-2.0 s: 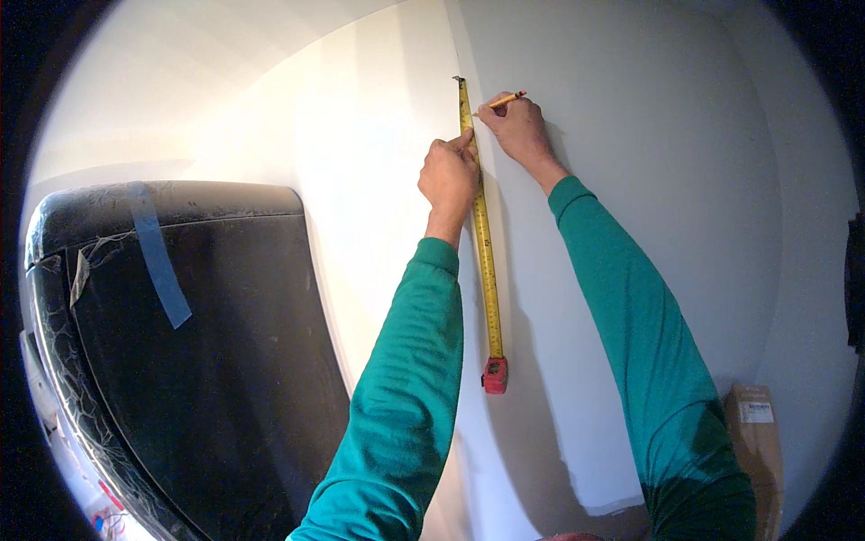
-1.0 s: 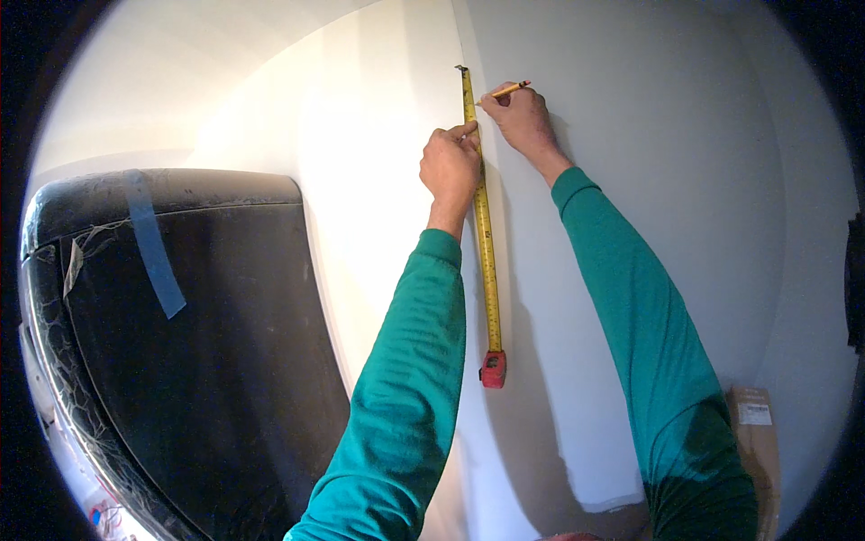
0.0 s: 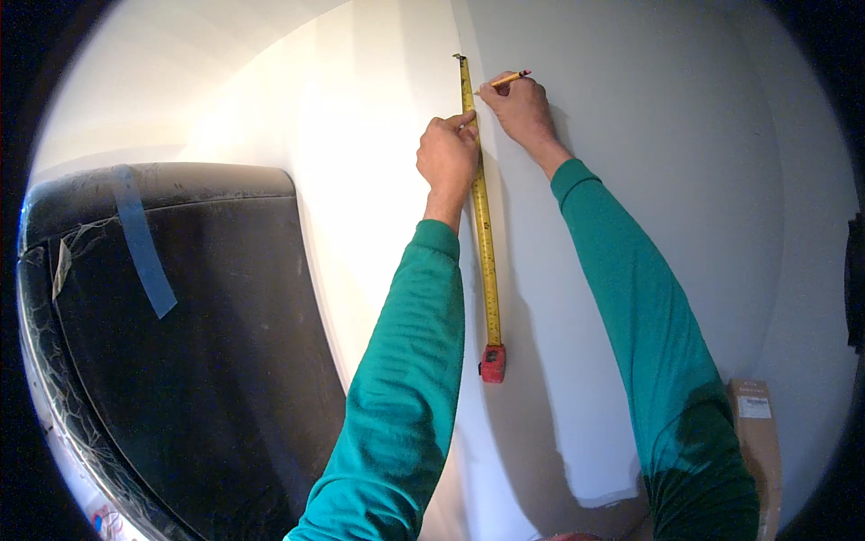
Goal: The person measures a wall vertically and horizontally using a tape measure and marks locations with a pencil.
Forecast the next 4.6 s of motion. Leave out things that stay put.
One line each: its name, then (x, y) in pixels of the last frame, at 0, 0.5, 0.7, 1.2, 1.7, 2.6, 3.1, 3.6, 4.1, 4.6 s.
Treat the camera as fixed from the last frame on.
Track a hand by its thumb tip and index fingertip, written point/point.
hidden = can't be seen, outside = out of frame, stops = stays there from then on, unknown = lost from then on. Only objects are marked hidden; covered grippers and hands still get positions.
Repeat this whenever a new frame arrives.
yellow pencil: (504, 81) (499, 81) (518, 80) (614, 271) (646, 399) (648, 397) (665, 382) (566, 159) (494, 96) (508, 93)
left hand: (474, 128)/(467, 118) (470, 129)/(465, 118) (476, 128)/(473, 117) (469, 128)/(462, 120) (472, 128)/(452, 121) (472, 129)/(452, 123) (466, 125)/(443, 116) (477, 123)/(455, 114) (478, 122)/(459, 111) (473, 120)/(458, 103)
right hand: (481, 87)/(491, 92) (477, 87)/(488, 93) (493, 82)/(498, 90) (587, 260)/(581, 271) (633, 389)/(625, 392) (635, 389)/(627, 393) (658, 391)/(645, 398) (589, 174)/(581, 155) (517, 97)/(501, 86) (524, 92)/(525, 87)

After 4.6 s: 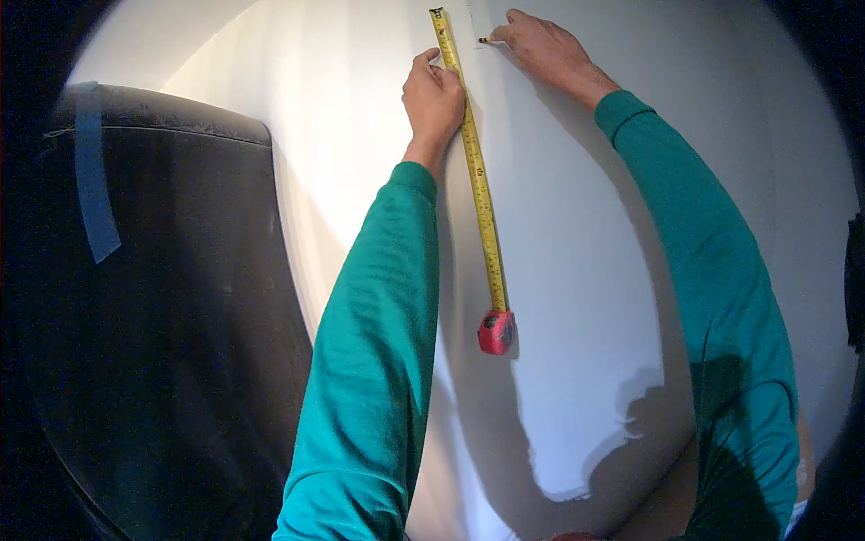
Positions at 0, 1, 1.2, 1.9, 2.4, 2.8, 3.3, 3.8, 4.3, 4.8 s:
yellow pencil: (491, 41) (549, 102) (543, 147) (639, 405) hidden hidden hidden hidden hidden hidden
left hand: (453, 70)/(436, 55) (441, 78)/(430, 67) (433, 78)/(423, 71) (441, 80)/(434, 66) (440, 82)/(435, 66) (444, 78)/(438, 65) (442, 80)/(436, 66) (442, 82)/(436, 67) (444, 80)/(437, 65) (447, 61)/(437, 50)
right hand: (508, 38)/(508, 34) (563, 119)/(565, 118) (558, 161)/(560, 151) (630, 408)/(630, 410) (620, 491)/(619, 498) (621, 494)/(620, 502) (617, 500)/(616, 508) (614, 502)/(614, 510) (612, 502)/(611, 511) (605, 496)/(604, 505)

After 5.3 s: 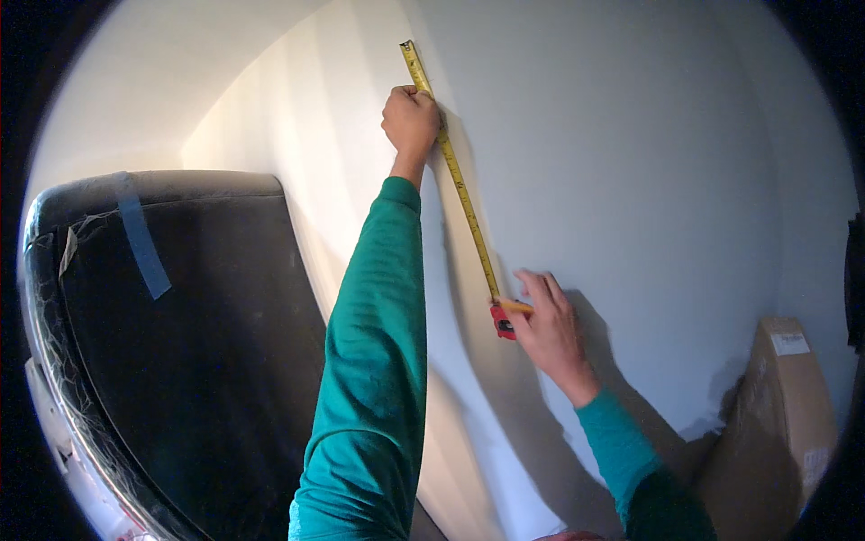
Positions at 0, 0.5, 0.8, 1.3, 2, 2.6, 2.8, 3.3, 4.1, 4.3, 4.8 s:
yellow pencil: (512, 306) (472, 268) (471, 271) (472, 267) (472, 268) (470, 271) (469, 272) (485, 223) (451, 34) (452, 31) (456, 25)
left hand: (420, 93)/(413, 94) (432, 87)/(424, 91) (432, 88)/(425, 90) (440, 87)/(427, 91) (439, 91)/(429, 91) (438, 92)/(429, 94) (446, 90)/(430, 94) (449, 89)/(440, 89) (467, 107)/(450, 94) (466, 108)/(452, 96) (465, 104)/(457, 95)
right hand: (507, 301)/(522, 275) (478, 268)/(484, 233) (481, 275)/(479, 225) (479, 274)/(480, 224) (484, 271)/(479, 223) (479, 274)/(479, 225) (480, 271)/(479, 225) (486, 225)/(489, 193) (448, 57)/(465, 58) stops

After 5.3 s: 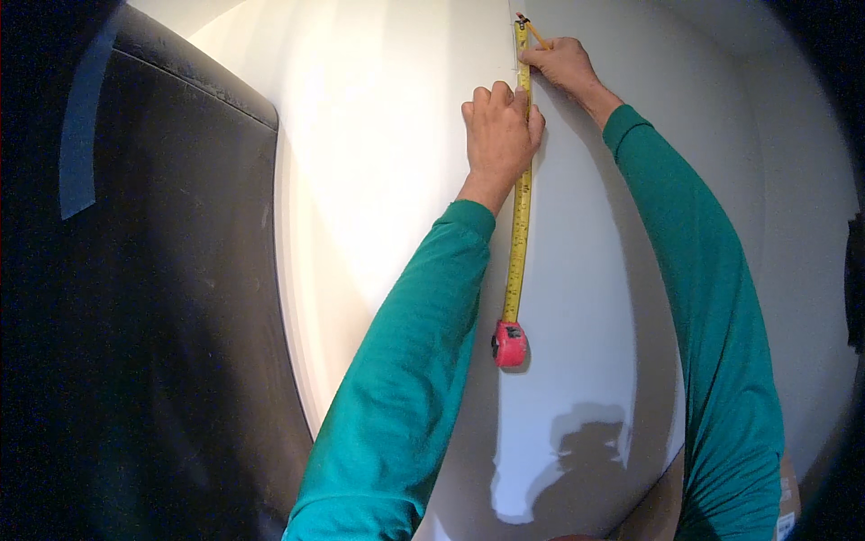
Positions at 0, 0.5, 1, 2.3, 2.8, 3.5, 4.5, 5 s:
red tape measure with yellow blade: (510, 344) (508, 344) (510, 343) (511, 348) (500, 357) (376, 349) (407, 371) (424, 356)
yellow pencil: (534, 32) (535, 30) (542, 31) (577, 88) (552, 109) (545, 192) (525, 210) (547, 194)
left hand: (533, 109)/(523, 93) (528, 108)/(518, 94) (533, 111)/(521, 94) (534, 114)/(520, 94) (517, 144)/(501, 126) (435, 209)/(412, 238) (464, 232)/(450, 250) (438, 229)/(424, 242)
right hand: (521, 55)/(529, 60) (520, 49)/(526, 65) (523, 49)/(528, 66) (546, 64)/(540, 65) (518, 100)/(527, 96) (514, 196)/(508, 194) (502, 207)/(502, 205) (519, 185)/(511, 172)

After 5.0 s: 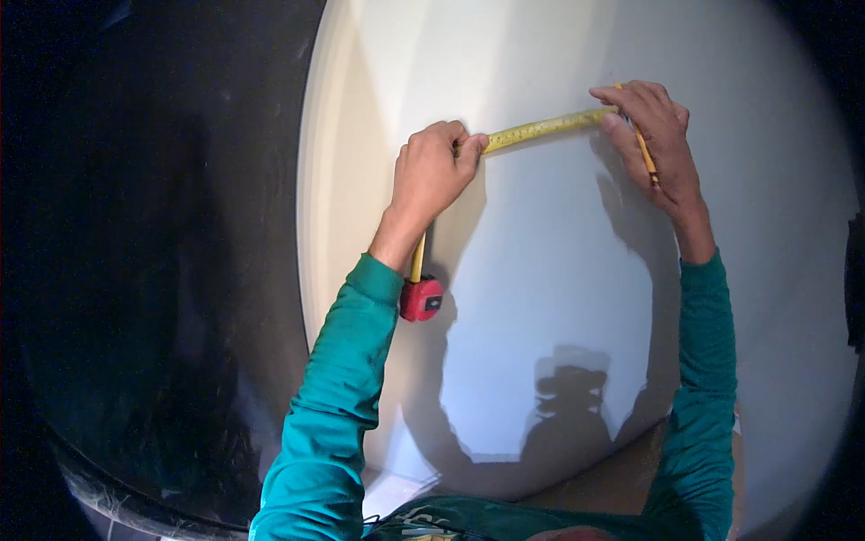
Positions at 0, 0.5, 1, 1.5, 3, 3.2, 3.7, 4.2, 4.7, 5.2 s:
red tape measure with yellow blade: (422, 298) (410, 284) (401, 282) (404, 288) stops
yellow pencil: (643, 146) (580, 120) (592, 120) (585, 123) (590, 126) (590, 124) (605, 127) (580, 125) stops
right hand: (610, 118)/(603, 98) (558, 125)/(560, 127) (565, 126)/(570, 131) (559, 130)/(565, 134) (561, 131)/(568, 135) (560, 129)/(566, 132) (573, 121)/(568, 115) (547, 131)/(551, 136) stops

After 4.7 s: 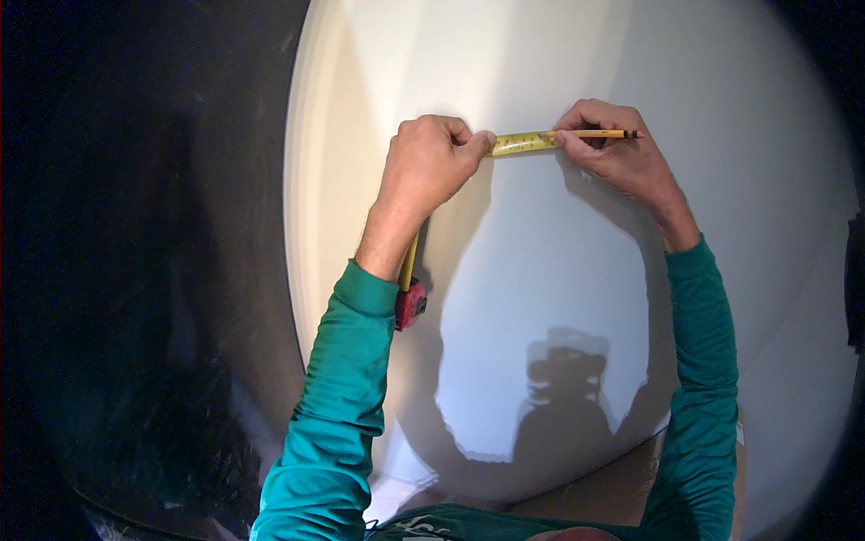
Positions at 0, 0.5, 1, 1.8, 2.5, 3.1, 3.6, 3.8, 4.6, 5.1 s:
red tape measure with yellow blade: (411, 304) (409, 303) (406, 304) (454, 283) (545, 217) (566, 221) stops
yellow pencil: (595, 134) (595, 135) (595, 135) (736, 151) (670, 10) (689, 4) (681, 8) (688, 11) (690, 11) outside
left hand: (494, 138)/(468, 155) (493, 138)/(467, 157) (493, 139)/(468, 156) (561, 71)/(541, 89) (626, 37)/(607, 42) (648, 53)/(639, 30) (636, 44)/(627, 25) (641, 47)/(630, 27) stops
right hand: (560, 139)/(568, 142) (564, 139)/(569, 142) (564, 138)/(568, 142) (703, 103)/(696, 93) outside outside outside outside outside outside

